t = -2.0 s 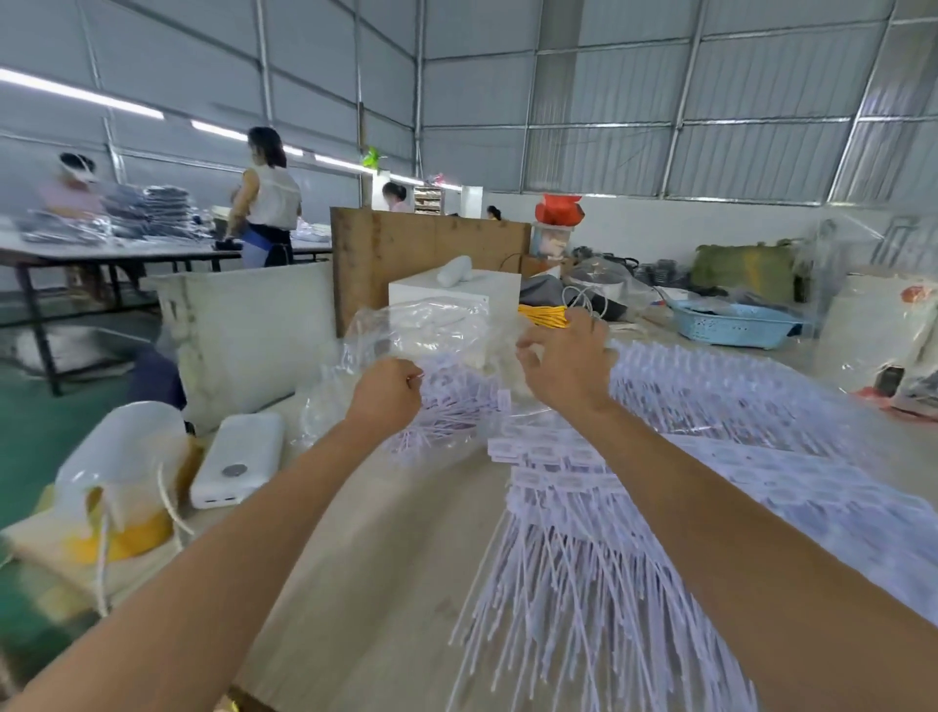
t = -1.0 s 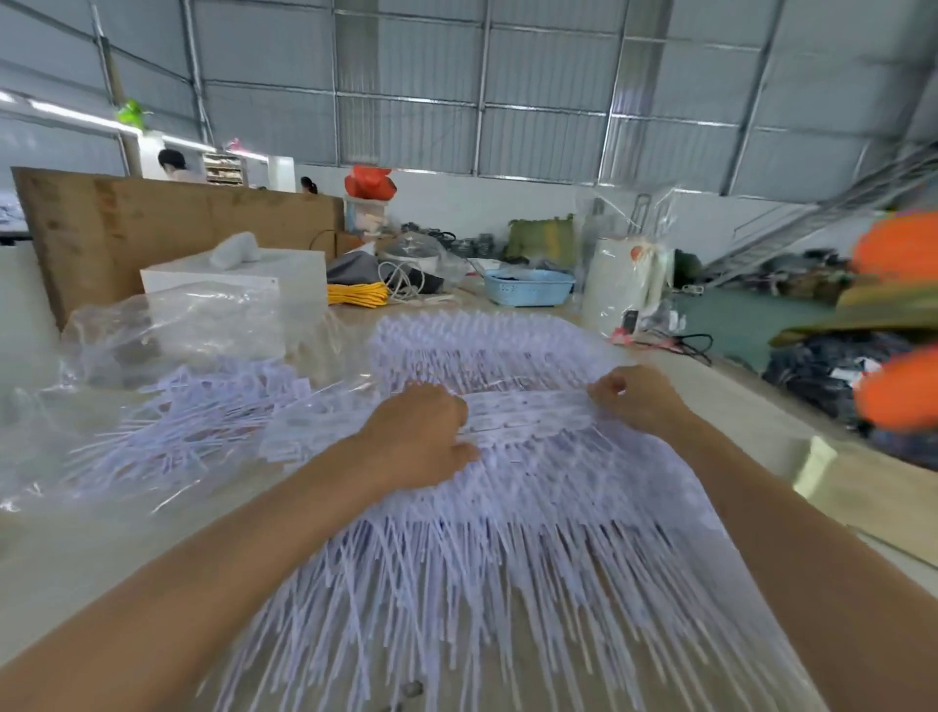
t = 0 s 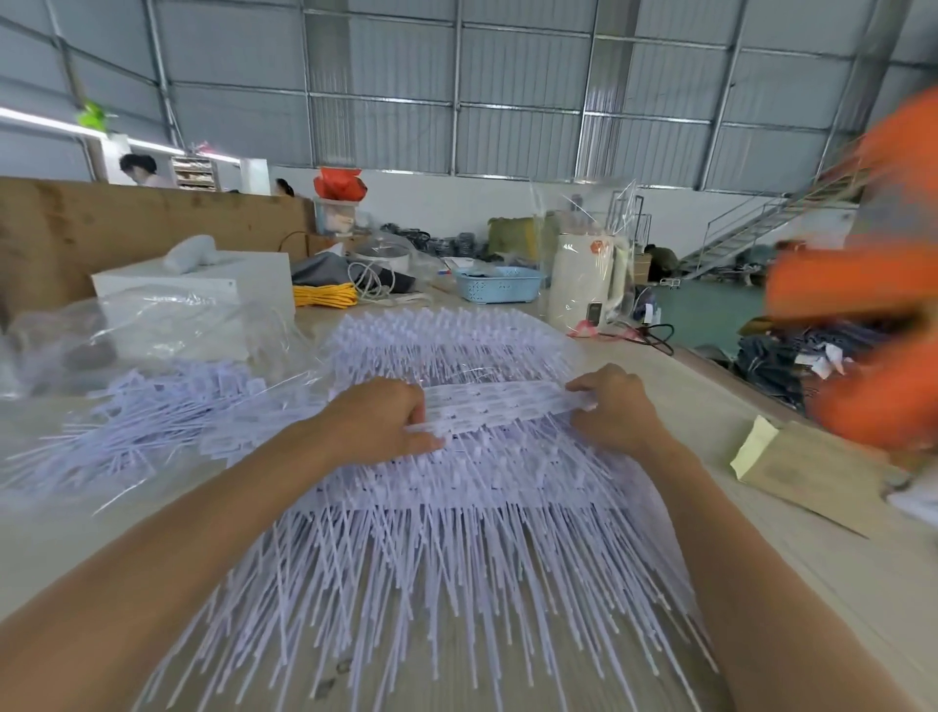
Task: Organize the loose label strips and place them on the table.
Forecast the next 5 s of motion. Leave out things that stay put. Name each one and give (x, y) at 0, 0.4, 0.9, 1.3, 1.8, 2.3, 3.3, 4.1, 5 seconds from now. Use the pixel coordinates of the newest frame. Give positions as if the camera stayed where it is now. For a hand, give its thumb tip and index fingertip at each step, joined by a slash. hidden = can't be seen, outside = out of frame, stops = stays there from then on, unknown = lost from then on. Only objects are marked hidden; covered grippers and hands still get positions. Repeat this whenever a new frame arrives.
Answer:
white plastic label tie strip: (410, 421) (453, 343) (390, 438) (365, 449) (371, 455) (348, 460) (344, 456) stops
left hand: (443, 442)/(414, 430) (454, 350)/(452, 345) (364, 436)/(370, 428) (525, 417)/(507, 441) (522, 414)/(499, 442) (514, 417)/(507, 430) (488, 431)/(495, 400) (495, 405)/(485, 434) (481, 427)/(476, 436)
right hand: (574, 411)/(567, 385) (611, 353)/(598, 324) (538, 439)/(548, 443) (531, 423)/(532, 424) (525, 423)/(542, 444) (572, 391)/(563, 406) (498, 396)/(490, 416) (501, 392)/(500, 415) (487, 384)/(488, 407)

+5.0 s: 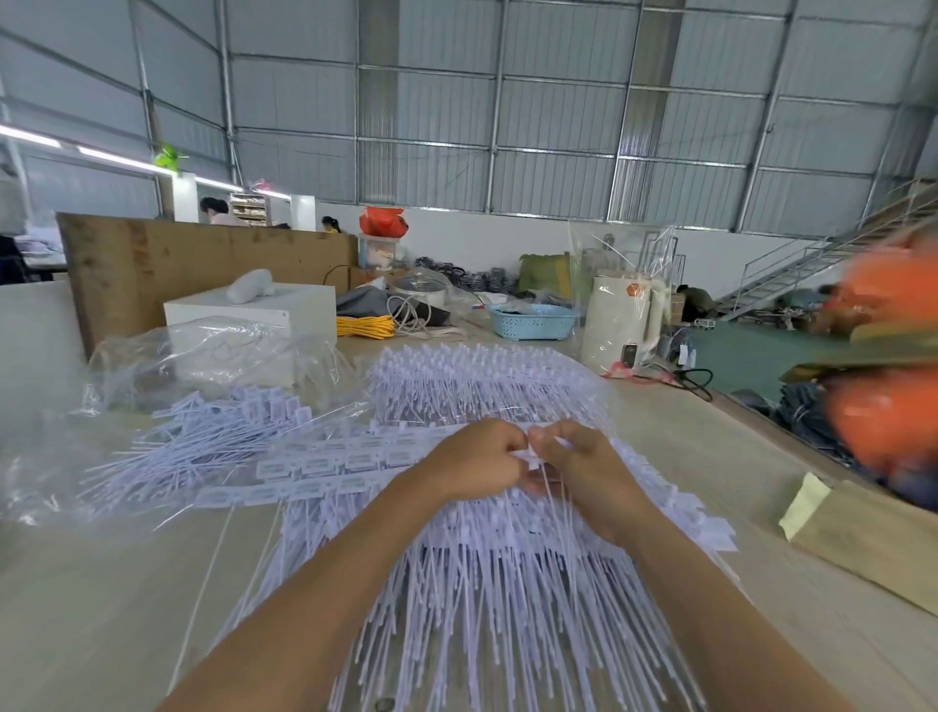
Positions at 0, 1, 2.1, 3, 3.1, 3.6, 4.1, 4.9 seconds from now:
white plastic label tie strip: (388, 484) (391, 432) (411, 471) (428, 472) (427, 472) (456, 460) (478, 455) (522, 453)
left hand: (520, 467)/(516, 477) (489, 421)/(466, 429) (514, 443)/(497, 466) (506, 457)/(513, 455) (508, 455)/(512, 448) (511, 439)/(497, 469) (505, 431)/(492, 466) (488, 477)/(497, 475)
right hand: (528, 426)/(527, 449) (499, 428)/(495, 451) (535, 435)/(534, 453) (522, 432)/(521, 451) (517, 438)/(518, 449) (529, 435)/(521, 429) (531, 432)/(529, 446) (564, 407)/(561, 416)

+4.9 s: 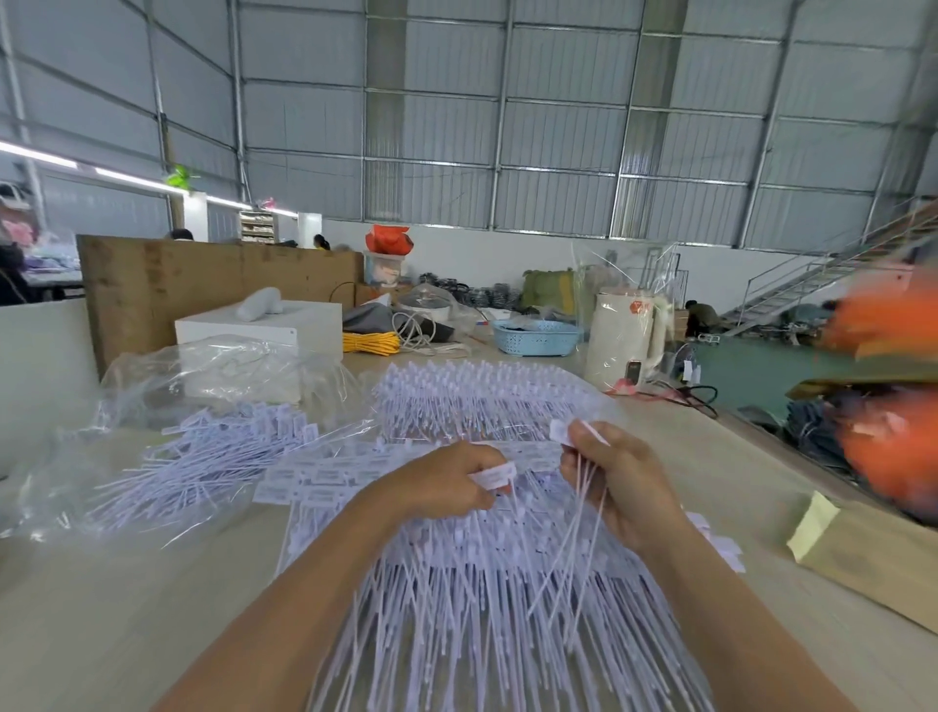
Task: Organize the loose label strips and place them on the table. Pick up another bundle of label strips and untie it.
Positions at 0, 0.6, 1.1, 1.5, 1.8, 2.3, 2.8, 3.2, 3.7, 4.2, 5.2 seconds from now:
white plastic label tie strip: (528, 473) (513, 471) (499, 460) (504, 449) (557, 416) (521, 411) (446, 430) (299, 401) (204, 412) hidden hidden
white plastic label tie strip: hidden hidden hidden hidden hidden hidden hidden hidden (395, 468) (395, 468) (444, 426)
clear plastic bag: (210, 440) (210, 440) (210, 440) (210, 440) (210, 440) (210, 440) (210, 440) (210, 440) (210, 440) (228, 426) (201, 440)
left hand: (494, 496)/(503, 495) (521, 487)/(500, 456) (484, 460)/(453, 477) (478, 438)/(462, 458) (485, 440)/(468, 465) (519, 380)/(512, 432) (432, 436)/(422, 466) (276, 414)/(260, 445) (190, 440)/(199, 430) (256, 402)/(255, 391) (507, 428)/(502, 428)
right hand: (569, 426)/(566, 436) (505, 461)/(511, 453) (489, 460)/(498, 452) (497, 456)/(508, 441) (546, 396)/(553, 386) (501, 369)/(510, 369) (451, 365)/(446, 392) (326, 364)/(324, 375) (330, 429)/(343, 410) (368, 385)/(362, 344) (539, 470)/(523, 457)

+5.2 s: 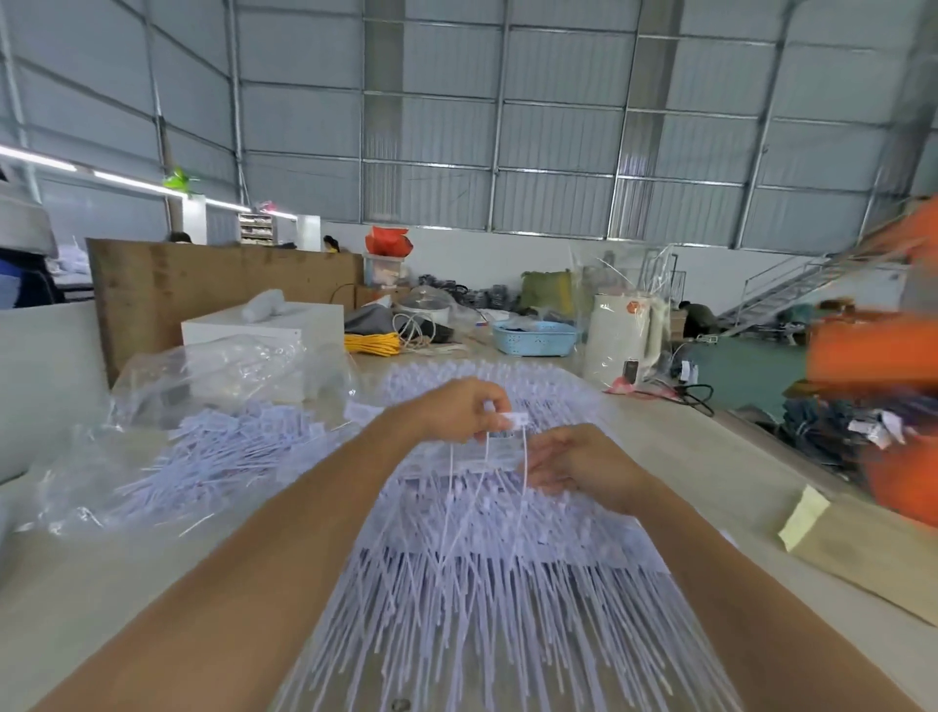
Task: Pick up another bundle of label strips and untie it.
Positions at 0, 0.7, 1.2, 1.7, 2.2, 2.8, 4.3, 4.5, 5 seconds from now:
white plastic label tie strip: (447, 423) (461, 441) (462, 445) (465, 449) (462, 445) (473, 446) (488, 454) (487, 456) (500, 437)
left hand: (508, 424)/(503, 424) (507, 428)/(495, 445) (499, 426)/(485, 443) (498, 437)/(495, 456) (487, 449)/(495, 437) (512, 449)/(490, 440) (470, 468)/(510, 460) (475, 472)/(494, 464) (492, 426)/(496, 423)
right hand: (539, 464)/(523, 452) (516, 437)/(512, 449) (508, 433)/(508, 439) (500, 421)/(505, 424) (549, 397)/(556, 408) (508, 430)/(505, 447) (523, 410)/(521, 421) (495, 425)/(500, 431) (504, 421)/(496, 407)

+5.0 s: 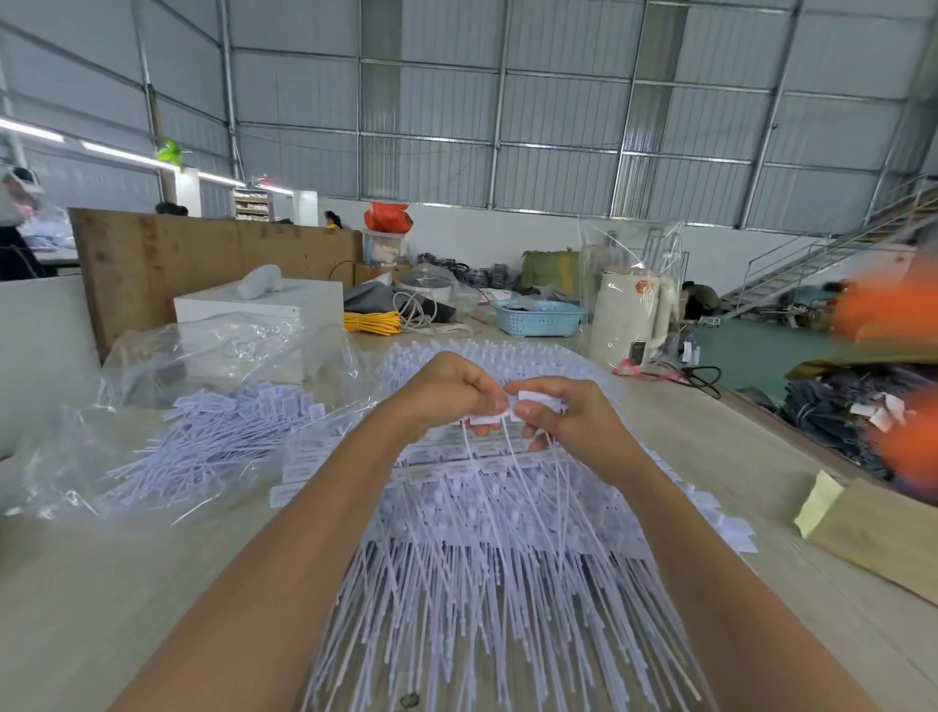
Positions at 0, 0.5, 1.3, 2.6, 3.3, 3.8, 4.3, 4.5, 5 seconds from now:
white plastic label tie strip: (510, 420) (512, 423) (505, 442) (515, 420) (508, 421) (506, 418) (527, 394) (504, 408) (508, 407)
left hand: (502, 408)/(506, 405) (513, 411)/(512, 411) (505, 440)/(502, 442) (468, 429)/(513, 402) (493, 408)/(492, 409) (490, 405)/(500, 406) (494, 387)/(501, 388) (477, 386)/(492, 395) (506, 359)/(482, 376)
right hand: (514, 404)/(506, 388) (512, 414)/(508, 394) (508, 440)/(503, 444) (549, 397)/(544, 394) (505, 417)/(515, 413) (499, 413)/(514, 439) (517, 375)/(511, 381) (477, 400)/(481, 407) (496, 386)/(490, 392)

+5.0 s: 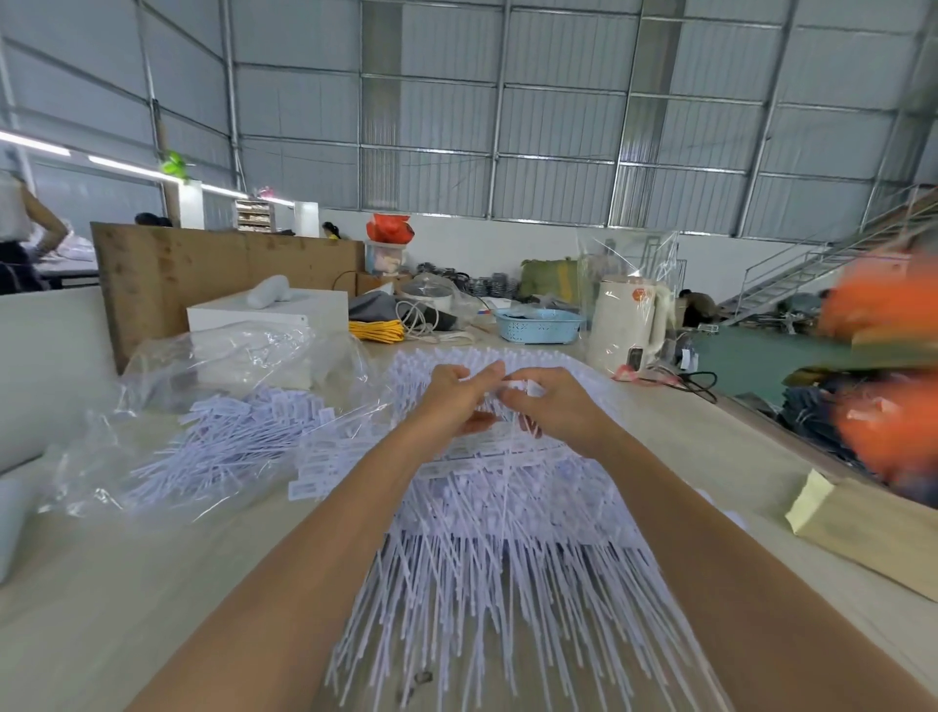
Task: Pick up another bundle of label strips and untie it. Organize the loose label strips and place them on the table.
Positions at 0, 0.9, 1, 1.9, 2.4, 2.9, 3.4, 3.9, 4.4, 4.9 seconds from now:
white plastic label tie strip: (510, 408) (493, 373) (490, 371) (332, 308) (235, 414) hidden hidden hidden hidden hidden
white plastic label tie strip: hidden hidden hidden (421, 469) (421, 469) (461, 459) (493, 389) (434, 462) (424, 470) (413, 467)
left hand: (508, 362)/(485, 380) (501, 369)/(513, 383) (501, 365)/(509, 379) (319, 323)/(341, 336) (214, 437)/(212, 426) (503, 433)/(490, 433) (529, 394)/(510, 383) (568, 418)/(531, 441) (568, 430)/(554, 456) (565, 409)/(560, 441)
right hand: (499, 388)/(493, 394) (486, 304)/(481, 317) (497, 303)/(481, 317) (502, 334)/(493, 345) (500, 403)/(498, 407) (579, 427)/(581, 435) (629, 419)/(616, 395) (571, 438)/(567, 440) (571, 445)/(572, 455) (632, 392)/(627, 391)

